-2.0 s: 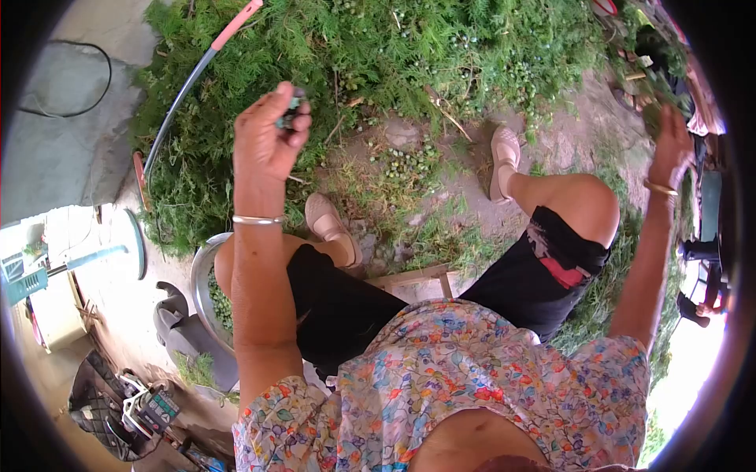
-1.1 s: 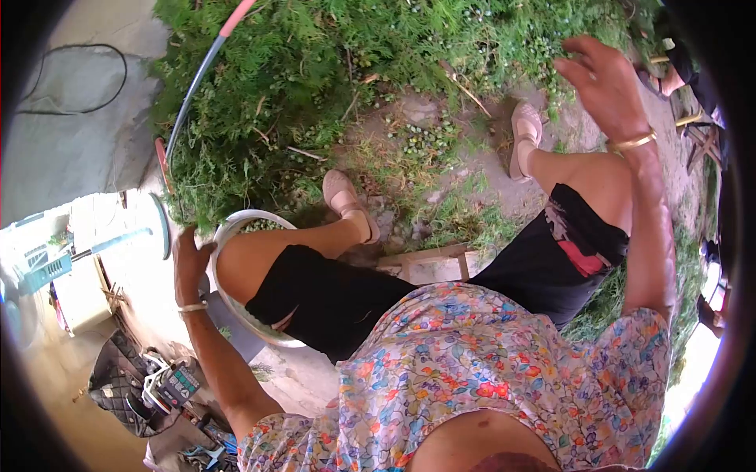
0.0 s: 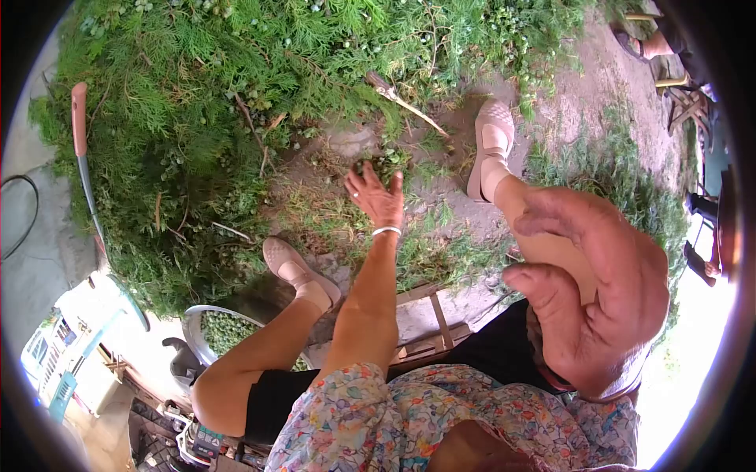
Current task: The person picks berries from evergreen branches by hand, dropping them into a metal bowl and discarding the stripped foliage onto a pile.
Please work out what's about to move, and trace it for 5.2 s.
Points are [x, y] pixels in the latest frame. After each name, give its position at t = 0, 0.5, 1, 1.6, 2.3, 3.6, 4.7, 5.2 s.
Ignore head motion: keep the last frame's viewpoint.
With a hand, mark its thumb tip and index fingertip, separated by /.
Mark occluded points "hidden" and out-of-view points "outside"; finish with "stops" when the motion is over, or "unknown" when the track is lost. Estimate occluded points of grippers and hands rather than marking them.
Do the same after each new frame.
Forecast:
bunch of evergreen sprigs with berries: hidden [345, 186] [141, 398] [247, 348] [211, 401] [178, 331] [177, 312] [155, 320]
left hand: [398, 171]/[368, 158] [361, 178]/[357, 184] [92, 375]/[96, 371] [231, 362]/[231, 295] [228, 417]/[234, 388] [120, 299]/[140, 300] [132, 285]/[151, 276] [118, 298]/[123, 297]
right hand: [519, 260]/[554, 195] [487, 269]/[502, 214] [247, 403]/[227, 363] [236, 393]/[213, 364] [253, 383]/[221, 366] [241, 377]/[262, 346] [250, 370]/[250, 358] [253, 398]/[238, 367]

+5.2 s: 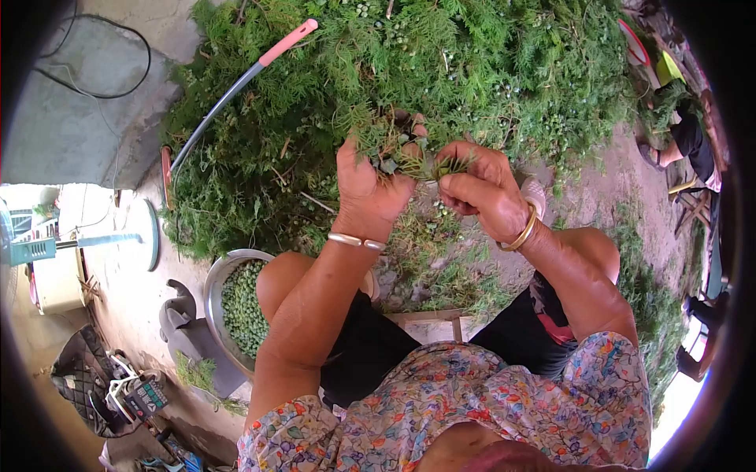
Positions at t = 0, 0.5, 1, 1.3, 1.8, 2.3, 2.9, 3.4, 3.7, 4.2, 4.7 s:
bunch of evergreen sprigs with berries: [384, 139] [371, 134] [369, 136] [373, 138] [381, 143] [404, 151] [421, 166] [420, 165] [418, 163] [427, 165] [418, 159]
small evergreen sprig: [446, 168] [443, 196] [427, 217] hidden hidden hidden hidden hidden hidden hidden hidden
left hand: [362, 118]/[394, 111] [347, 114]/[378, 103] [342, 111]/[372, 103] [348, 112]/[385, 106] [365, 116]/[396, 111] [387, 126]/[416, 124] [406, 135]/[440, 137] [401, 132]/[442, 132] [397, 128]/[437, 130] [406, 134]/[444, 136] [393, 129]/[431, 126]
right hand: [447, 181]/[436, 173] [454, 189]/[432, 194] [440, 212]/[423, 218] [436, 268]/[424, 263] [441, 194]/[441, 189] [469, 148]/[465, 138] [460, 161]/[458, 150] [488, 123]/[473, 139] [496, 118]/[477, 143] [460, 164]/[464, 154] [462, 157]/[460, 153]

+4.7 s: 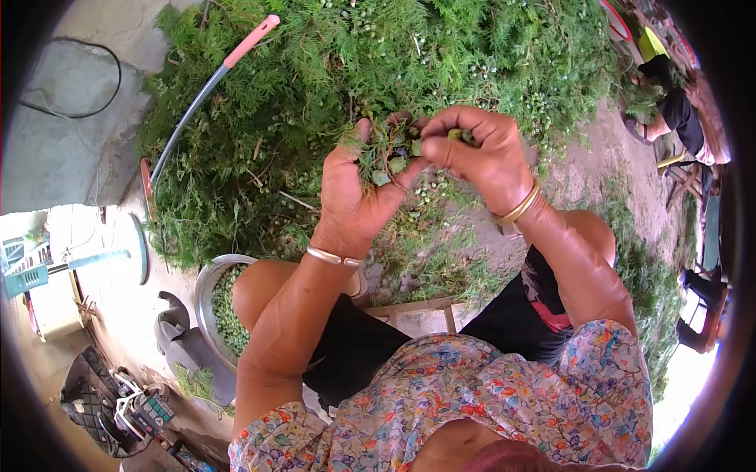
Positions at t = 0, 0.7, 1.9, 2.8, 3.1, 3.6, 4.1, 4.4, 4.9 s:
bunch of evergreen sprigs with berries: [385, 151] [377, 144] [239, 169] [352, 191] [343, 198] [354, 201] [359, 202] [360, 204] [369, 203]
left hand: [356, 121]/[396, 114] [351, 116]/[382, 111] [230, 164]/[256, 161] [319, 160]/[366, 151] [313, 166]/[358, 152] [328, 166]/[375, 159] [332, 168]/[374, 166] [343, 172]/[381, 163] [348, 169]/[390, 164]
right hand: [432, 145]/[430, 140] [412, 147]/[419, 136] [147, 335]/[162, 295] [387, 221]/[385, 207] [416, 197]/[409, 191] [418, 194]/[418, 169] [402, 199]/[403, 188] [389, 201]/[392, 181] [406, 194]/[411, 180]

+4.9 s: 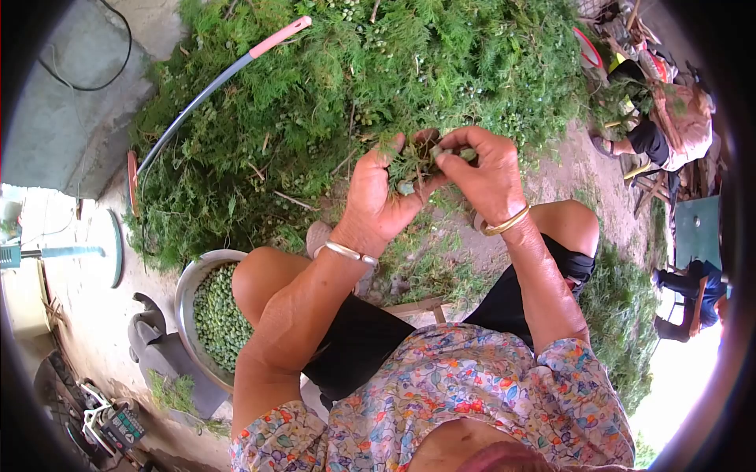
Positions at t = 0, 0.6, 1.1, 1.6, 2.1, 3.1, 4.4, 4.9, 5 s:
bunch of evergreen sprigs with berries: [410, 164] [400, 157] [402, 159] [404, 158] [406, 158] [420, 178] [411, 166] [381, 151] [371, 147]
left hand: [396, 134]/[429, 134] [388, 126]/[424, 127] [385, 126]/[426, 132] [381, 127]/[425, 133] [379, 125]/[424, 133] [415, 147]/[432, 144] [395, 128]/[433, 139] [358, 119]/[396, 122] [346, 117]/[389, 117]
right hand: [443, 155]/[445, 146] [486, 131]/[473, 128] [411, 184]/[413, 166] [417, 186]/[422, 171] [473, 155]/[447, 164] [439, 155]/[436, 144] [482, 146]/[472, 145] [171, 277]/[173, 245] [145, 326]/[144, 276]

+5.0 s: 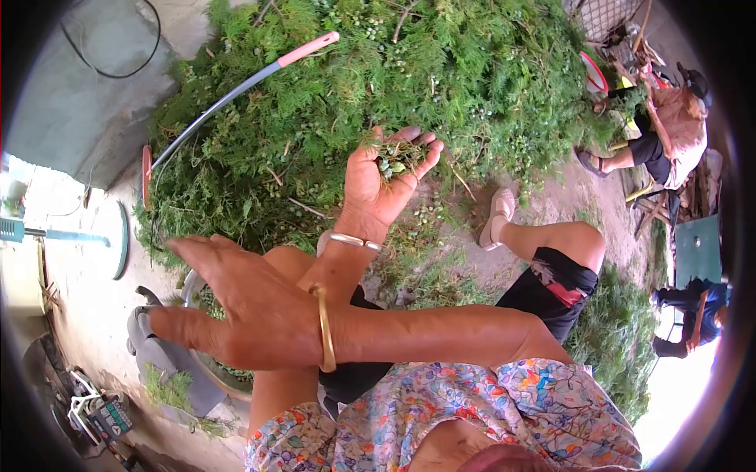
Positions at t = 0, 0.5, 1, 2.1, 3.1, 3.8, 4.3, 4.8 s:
bunch of evergreen sprigs with berries: [396, 157] [402, 169] [412, 175] [410, 169] [408, 169] [398, 164] [399, 161] [385, 163]
left hand: [375, 128]/[413, 130] [383, 134]/[422, 140] [404, 145]/[421, 142] [390, 142]/[434, 146] [391, 146]/[426, 144] [370, 135]/[428, 148] [384, 139]/[412, 137] [374, 136]/[397, 143]
right hand: [176, 297]/[180, 249] [433, 151]/[427, 143] [436, 172]/[428, 160] [457, 160]/[444, 153] [435, 175]/[436, 166] [428, 173]/[420, 172] [405, 188]/[412, 183] [430, 155]/[404, 145]

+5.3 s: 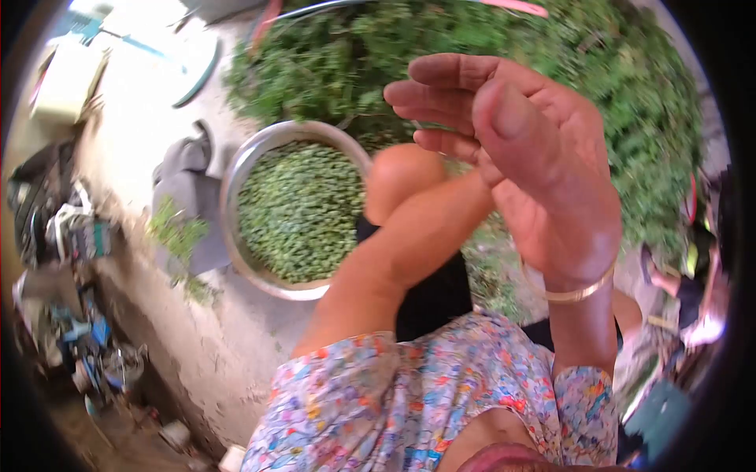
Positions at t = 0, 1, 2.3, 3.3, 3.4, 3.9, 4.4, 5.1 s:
bunch of evergreen sprigs with berries: hidden hidden hidden [617, 154] [621, 172] [626, 186] [631, 187] [642, 189]
left hand: [561, 111]/[564, 110] [476, 231]/[475, 226] [493, 230]/[508, 214] [614, 176]/[618, 163] [614, 173]/[625, 158] [636, 207]/[643, 166] [640, 134]/[638, 139] [641, 156]/[644, 155]
right hand: [488, 76]/[421, 65] [639, 209]/[633, 211] [642, 199]/[633, 200] [633, 162]/[604, 161] [649, 166]/[613, 148] [640, 168]/[632, 163] [644, 172]/[630, 164] [654, 179]/[641, 165]

